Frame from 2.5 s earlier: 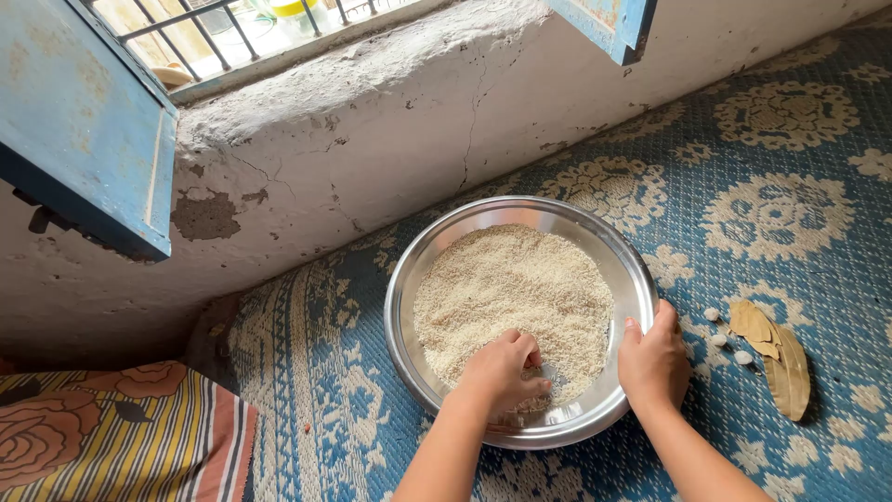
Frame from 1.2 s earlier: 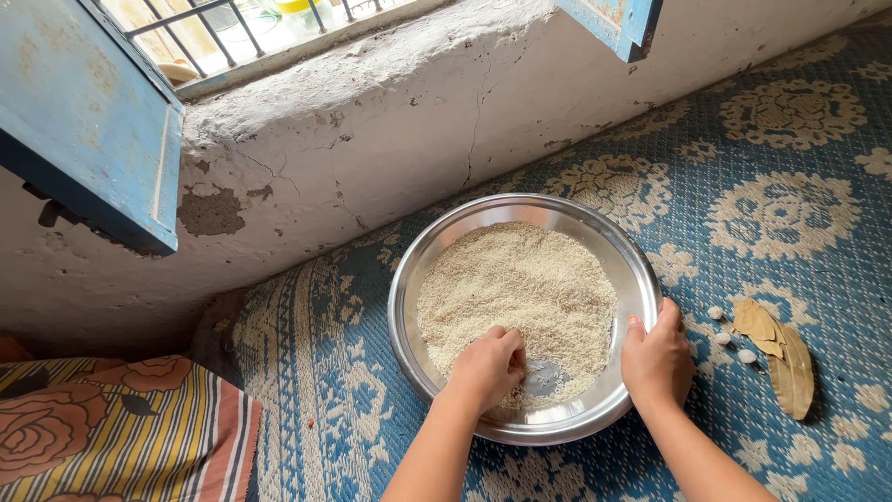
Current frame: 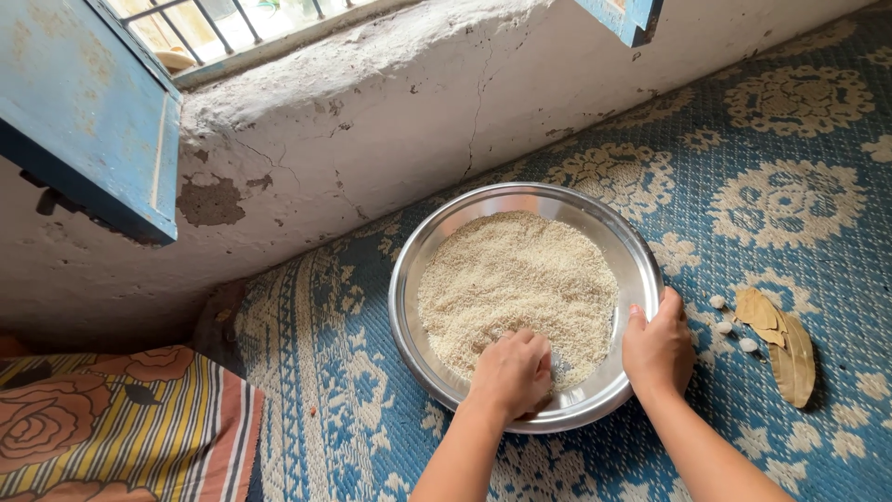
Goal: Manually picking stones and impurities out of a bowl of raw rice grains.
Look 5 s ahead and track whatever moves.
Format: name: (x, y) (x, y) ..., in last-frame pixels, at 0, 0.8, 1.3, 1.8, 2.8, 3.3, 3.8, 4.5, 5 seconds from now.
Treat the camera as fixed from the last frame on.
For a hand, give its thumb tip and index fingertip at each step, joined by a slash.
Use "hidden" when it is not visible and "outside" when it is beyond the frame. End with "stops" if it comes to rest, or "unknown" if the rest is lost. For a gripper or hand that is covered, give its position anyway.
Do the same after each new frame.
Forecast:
left hand: (539, 371)/(540, 369) (541, 360)/(538, 359) (524, 334)/(522, 340) (497, 357)/(496, 352) (481, 357)/(470, 320) stops
right hand: (637, 310)/(666, 293) (635, 310)/(666, 294) (634, 312)/(665, 296) (572, 333)/(570, 325) (546, 373)/(552, 371) (539, 348)/(548, 353) (547, 347)/(548, 350) (543, 370)/(540, 363) (529, 388)/(539, 363)

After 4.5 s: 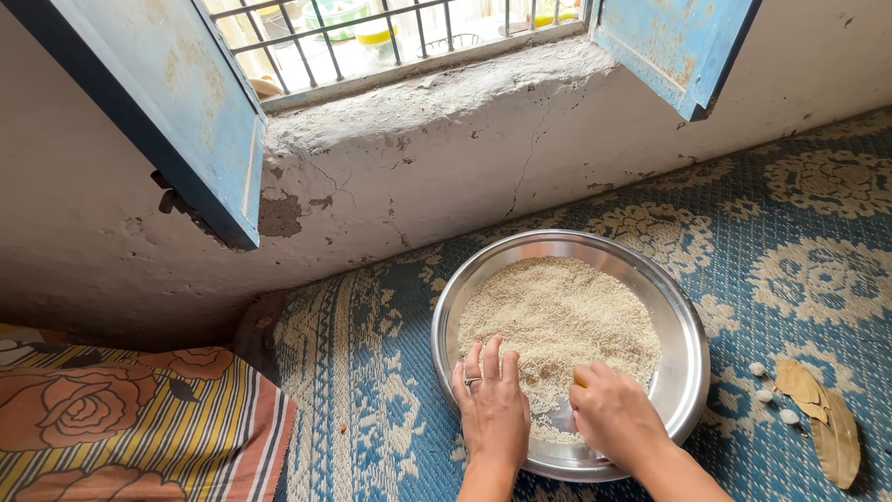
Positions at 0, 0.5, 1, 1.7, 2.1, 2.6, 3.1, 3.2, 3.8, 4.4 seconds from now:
left hand: (518, 393)/(511, 354) (518, 392)/(511, 353) (516, 392)/(511, 356) (566, 416)/(563, 400) (577, 425)/(575, 430) (546, 362)/(554, 352) (785, 397)/(782, 348) (786, 393)/(776, 360) (512, 325)/(484, 289) (591, 381)/(587, 367)
right hand: (578, 412)/(576, 404) (561, 428)/(573, 403) (582, 356)/(579, 364) (810, 361)/(813, 349) (693, 351)/(707, 354) (693, 356)/(706, 363) (671, 386)/(681, 369) (660, 380)/(669, 367) (670, 379)/(706, 368) (670, 386)/(715, 376)

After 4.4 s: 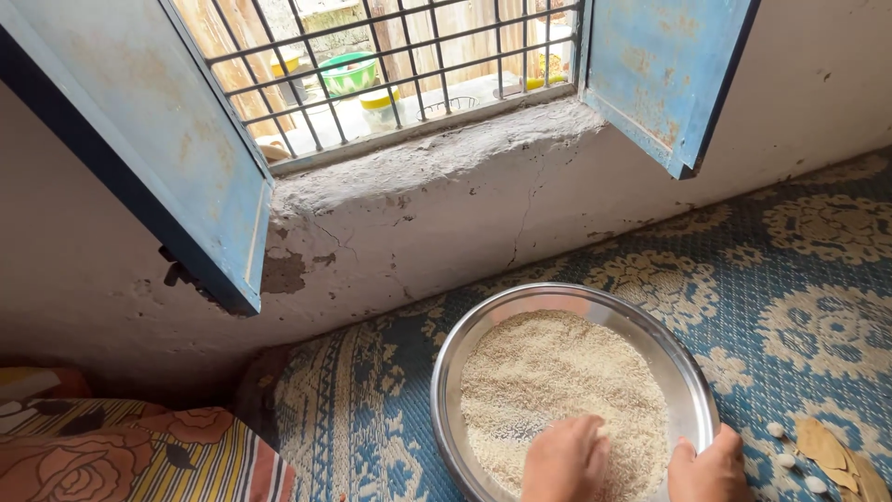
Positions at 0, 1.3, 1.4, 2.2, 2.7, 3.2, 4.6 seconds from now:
left hand: (602, 447)/(597, 429) (530, 451)/(529, 441) (525, 447)/(525, 439) (527, 454)/(519, 434) (525, 455)/(518, 435) (530, 470)/(524, 446) (531, 457)/(532, 456)
right hand: (685, 445)/(730, 434) (548, 455)/(545, 444) (554, 452)/(554, 443) (548, 472)/(543, 457) (549, 474)/(546, 461) (553, 468)/(554, 463) (553, 463)/(549, 453)

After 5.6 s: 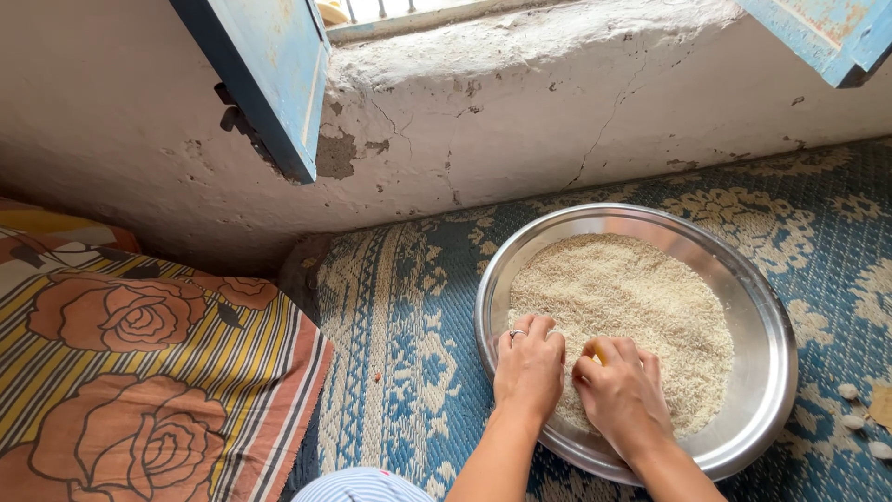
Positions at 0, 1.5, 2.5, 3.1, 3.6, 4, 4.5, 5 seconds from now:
left hand: (555, 359)/(558, 353) (574, 358)/(576, 344) (628, 342)/(620, 345) (605, 320)/(606, 330) (629, 297)/(650, 304) (660, 305)/(668, 307) (602, 379)/(618, 374) (572, 352)/(633, 357)
right hand: (576, 380)/(577, 371) (581, 365)/(593, 362) (642, 338)/(628, 343) (652, 338)/(646, 337) (661, 347)/(657, 337) (656, 357)/(644, 353) (652, 357)/(644, 354) (660, 369)/(657, 363)

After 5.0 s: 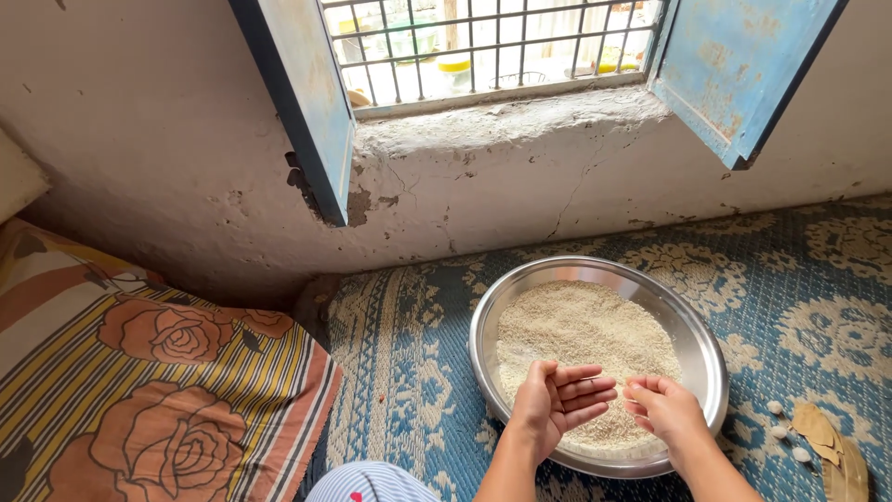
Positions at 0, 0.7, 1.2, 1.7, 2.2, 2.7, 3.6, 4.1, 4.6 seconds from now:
steel bowl of raw rice: (598, 367) (598, 367) (598, 367) (598, 367) (598, 367) (598, 367) (598, 367) (598, 367) (623, 382)
left hand: (549, 365)/(600, 370) (705, 363)/(736, 378) (759, 385)/(770, 378) (620, 388)/(605, 384) (602, 394)/(586, 394) (597, 392)/(586, 395) (579, 409)/(565, 406) (528, 401)/(527, 355) (530, 403)/(485, 381)
right hand: (630, 388)/(627, 384) (624, 420)/(634, 413) (604, 416)/(604, 424) (620, 390)/(616, 396) (607, 404)/(608, 400) (601, 404)/(598, 394) (594, 407)/(596, 411) (640, 430)/(641, 388) (683, 439)/(731, 433)

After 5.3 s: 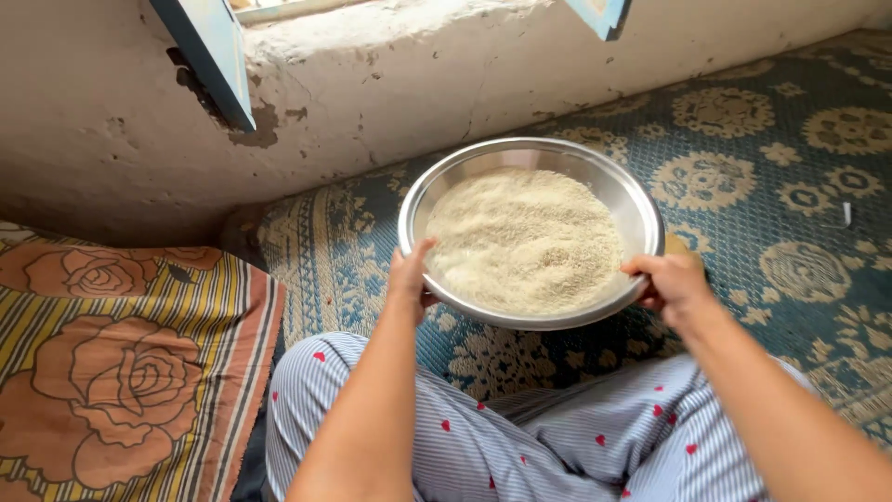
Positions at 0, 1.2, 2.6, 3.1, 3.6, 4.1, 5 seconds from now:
steel bowl of raw rice: (531, 233) (558, 390) (546, 365) stops
left hand: (433, 241)/(417, 247) (411, 369)/(399, 338) (451, 267)/(428, 256) (460, 274)/(430, 262) (452, 265)/(427, 257) (444, 260)/(426, 255) (441, 255)/(425, 253)
right hand: (629, 261)/(632, 264) (555, 393)/(574, 336) (615, 429)/(616, 391) (555, 419)/(560, 362) (570, 329)/(597, 291) (563, 353)/(559, 334) (535, 359)/(520, 362)

